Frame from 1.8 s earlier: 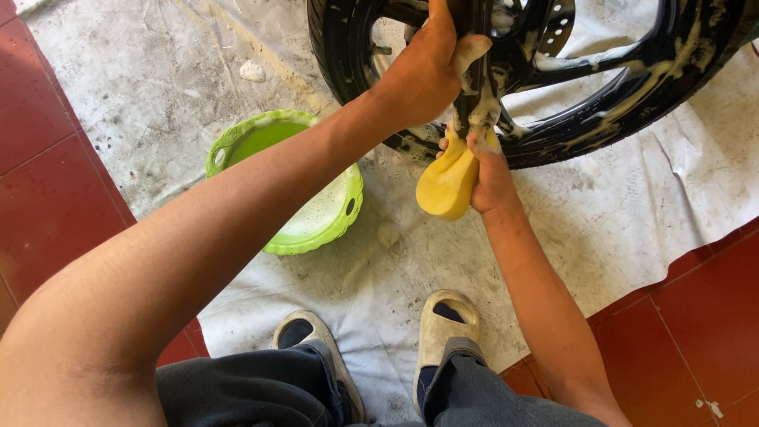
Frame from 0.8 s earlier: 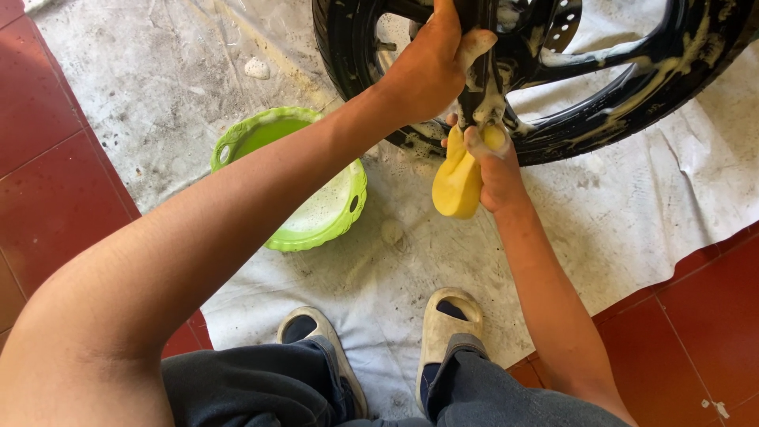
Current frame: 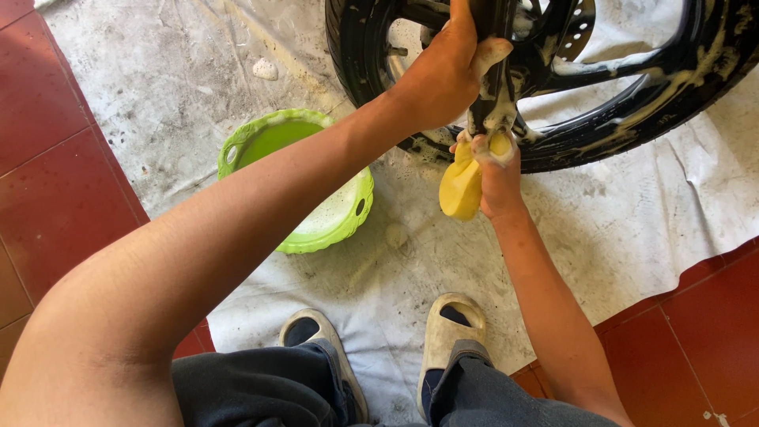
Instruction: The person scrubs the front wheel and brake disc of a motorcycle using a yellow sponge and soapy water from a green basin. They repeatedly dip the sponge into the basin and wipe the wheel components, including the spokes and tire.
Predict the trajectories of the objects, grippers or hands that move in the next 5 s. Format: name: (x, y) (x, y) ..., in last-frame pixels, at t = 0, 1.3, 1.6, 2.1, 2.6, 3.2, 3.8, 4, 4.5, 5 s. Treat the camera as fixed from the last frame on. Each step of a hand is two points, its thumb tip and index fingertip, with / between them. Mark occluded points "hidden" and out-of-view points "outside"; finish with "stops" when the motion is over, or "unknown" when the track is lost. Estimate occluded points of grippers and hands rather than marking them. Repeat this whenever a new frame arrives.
yellow sponge: (463, 180) (477, 170) (464, 186) (466, 176) (467, 182) stops
left hand: (503, 43)/(489, 9) (501, 40)/(487, 17) (502, 38)/(483, 28) (501, 39)/(481, 25) (504, 37)/(484, 29) (506, 38)/(481, 37) (505, 38)/(481, 42) (504, 38)/(480, 39) stops
right hand: (473, 134)/(470, 130) (470, 137)/(475, 130) (474, 135)/(475, 137) (480, 133)/(466, 119) (514, 134)/(460, 125) (481, 135)/(474, 129) (484, 132)/(464, 141) (493, 130)/(468, 125) (483, 143)/(481, 140) (489, 131)/(473, 125)

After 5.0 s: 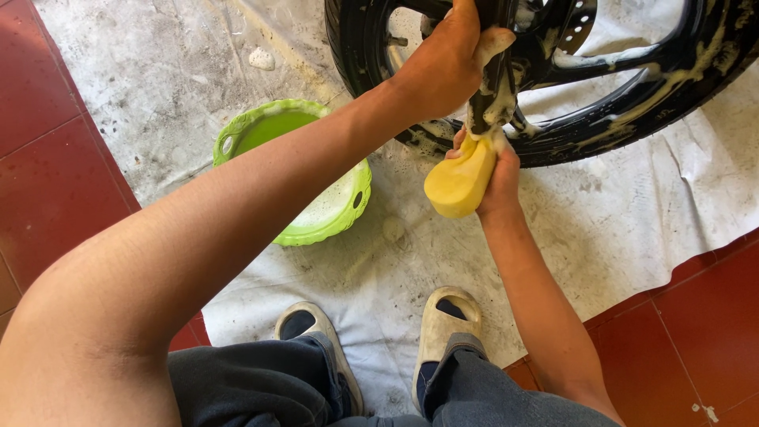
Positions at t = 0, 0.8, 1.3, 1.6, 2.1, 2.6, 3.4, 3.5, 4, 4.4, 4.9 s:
yellow sponge: (461, 178) (456, 179) (453, 179) (452, 179) (454, 179) (455, 178) (454, 180) (454, 180) (454, 180) (454, 179) (451, 198)
right hand: (490, 126)/(473, 120) (480, 128)/(463, 118) (497, 117)/(463, 123) (491, 122)/(463, 134) (489, 121)/(467, 118) (489, 120)/(468, 117) (490, 120)/(468, 116) (490, 120)/(468, 117) (488, 122)/(465, 114) (487, 122)/(466, 115) (480, 140)/(464, 144)

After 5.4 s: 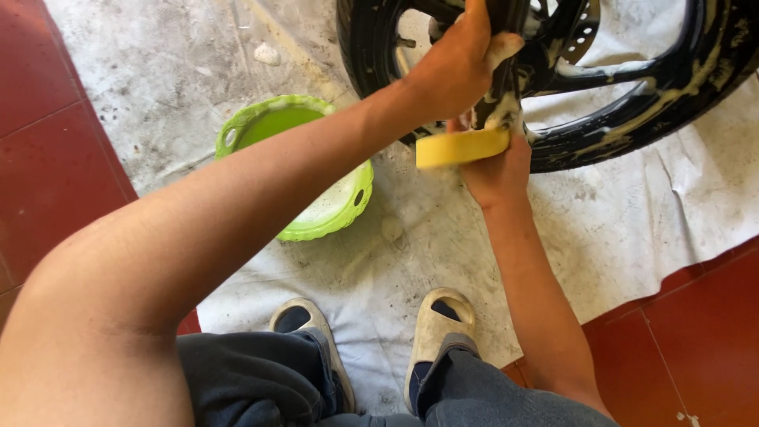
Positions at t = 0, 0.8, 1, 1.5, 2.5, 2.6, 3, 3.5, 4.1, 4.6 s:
yellow sponge: (463, 148) (455, 172) (459, 171) (460, 170) (532, 136) (542, 121) (511, 114) (515, 115) (512, 133) (455, 168)
left hand: (514, 35)/(497, 16) (515, 43)/outside (517, 40)/outside (518, 43)/outside (512, 45)/outside (511, 48)/(502, 8) (513, 44)/outside (503, 40)/(492, 10) (500, 39)/outside (503, 36)/outside
right hand: (506, 112)/(486, 100) (506, 108)/(468, 102) (510, 108)/(474, 106) (506, 110)/(473, 119) (559, 124)/(589, 91) (566, 99)/(599, 68) (479, 104)/(508, 88) (479, 105)/(502, 82) (486, 98)/(510, 96) (499, 128)/(451, 127)

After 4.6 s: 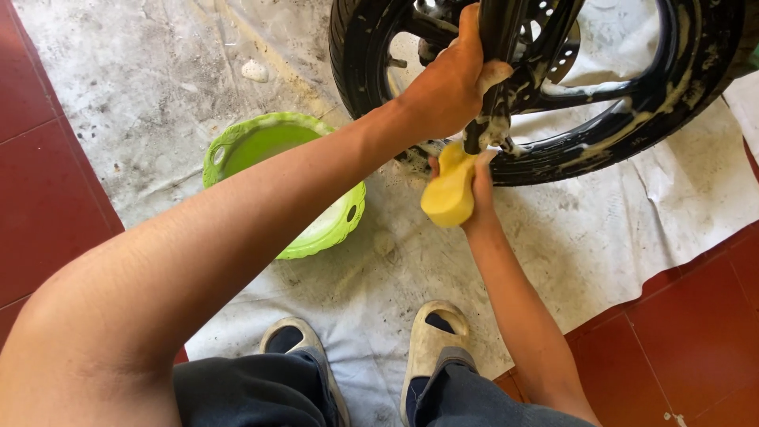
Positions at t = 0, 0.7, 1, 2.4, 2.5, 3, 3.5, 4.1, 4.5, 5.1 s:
yellow sponge: (451, 186) (446, 207) (527, 159) (492, 153) (505, 145) (571, 165) (543, 132) (529, 129) (536, 117) (521, 109)
left hand: (503, 66)/(492, 13) (509, 68)/(489, 3) (501, 69)/(496, 22) (501, 56)/(494, 25) (500, 55)/(491, 26) (502, 64)/(489, 33) (496, 70)/(483, 52) (491, 61)/(485, 38) (495, 65)/(487, 44) outside
right hand: (493, 149)/(445, 146) (475, 168)/(454, 164) (546, 135)/(570, 117) (492, 150)/(497, 129) (500, 136)/(514, 117) (543, 158)/(552, 126) (508, 111)/(530, 74) (481, 126)/(498, 102) (507, 91)/(520, 75) (494, 81)/(495, 96)

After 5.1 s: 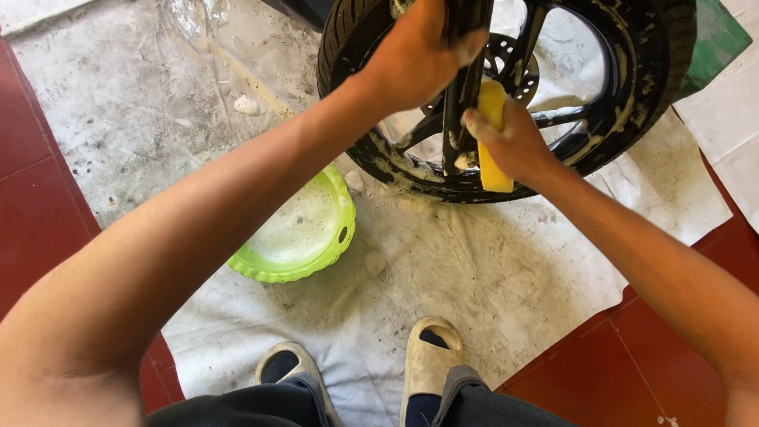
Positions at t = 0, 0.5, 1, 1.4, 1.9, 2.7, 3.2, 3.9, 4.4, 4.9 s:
yellow sponge: (493, 136) (485, 115) (489, 128) (485, 137) (489, 135) (518, 169) (520, 193) (485, 137) (505, 180) (505, 80)
left hand: (486, 36)/(465, 1) (500, 6)/outside (500, 10)/outside (494, 6)/outside (489, 5)/(477, 14) (456, 30)/(454, 42) (465, 19)/(462, 32) (478, 13)/(483, 23) (473, 19)/(472, 39) (478, 27)/(481, 38)
right hand: (467, 111)/(469, 125) (496, 53)/(462, 70) (497, 69)/(472, 99) (489, 113)/(487, 96) (478, 128)/(483, 94) (490, 139)/(471, 95) (473, 143)/(480, 147) (446, 145)/(474, 103) (452, 141)/(485, 151) (482, 80)/(516, 36)

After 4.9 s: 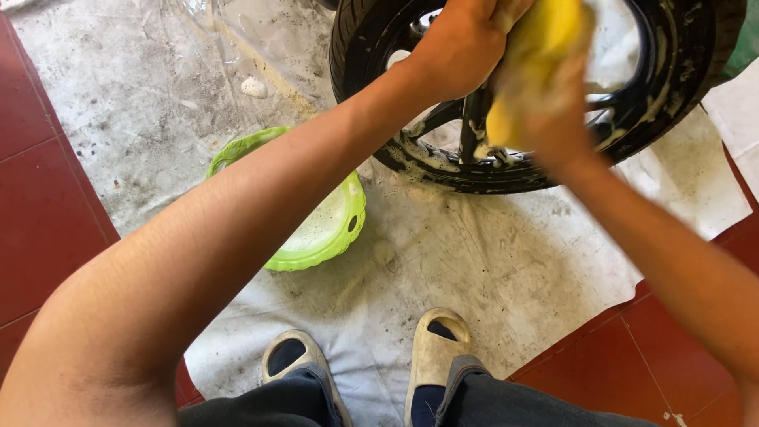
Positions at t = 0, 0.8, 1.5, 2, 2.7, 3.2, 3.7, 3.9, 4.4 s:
yellow sponge: (537, 65) (534, 67) (558, 70) (537, 110) (535, 88) (522, 142) (526, 150) (530, 152) (550, 115)
left hand: (508, 5)/(511, 18) outside/(520, 7) (525, 4)/(530, 12) outside/(528, 5) outside/(529, 2) outside outside/(521, 5) outside/(498, 18) outside/(497, 23)
right hand: (511, 65)/(554, 16) (533, 52)/(552, 3) (609, 20)/(578, 48) (542, 64)/(530, 48) (530, 43)/(533, 37) (513, 114)/(508, 102) (493, 130)/(504, 99) (492, 130)/(502, 103) (519, 97)/(531, 81)

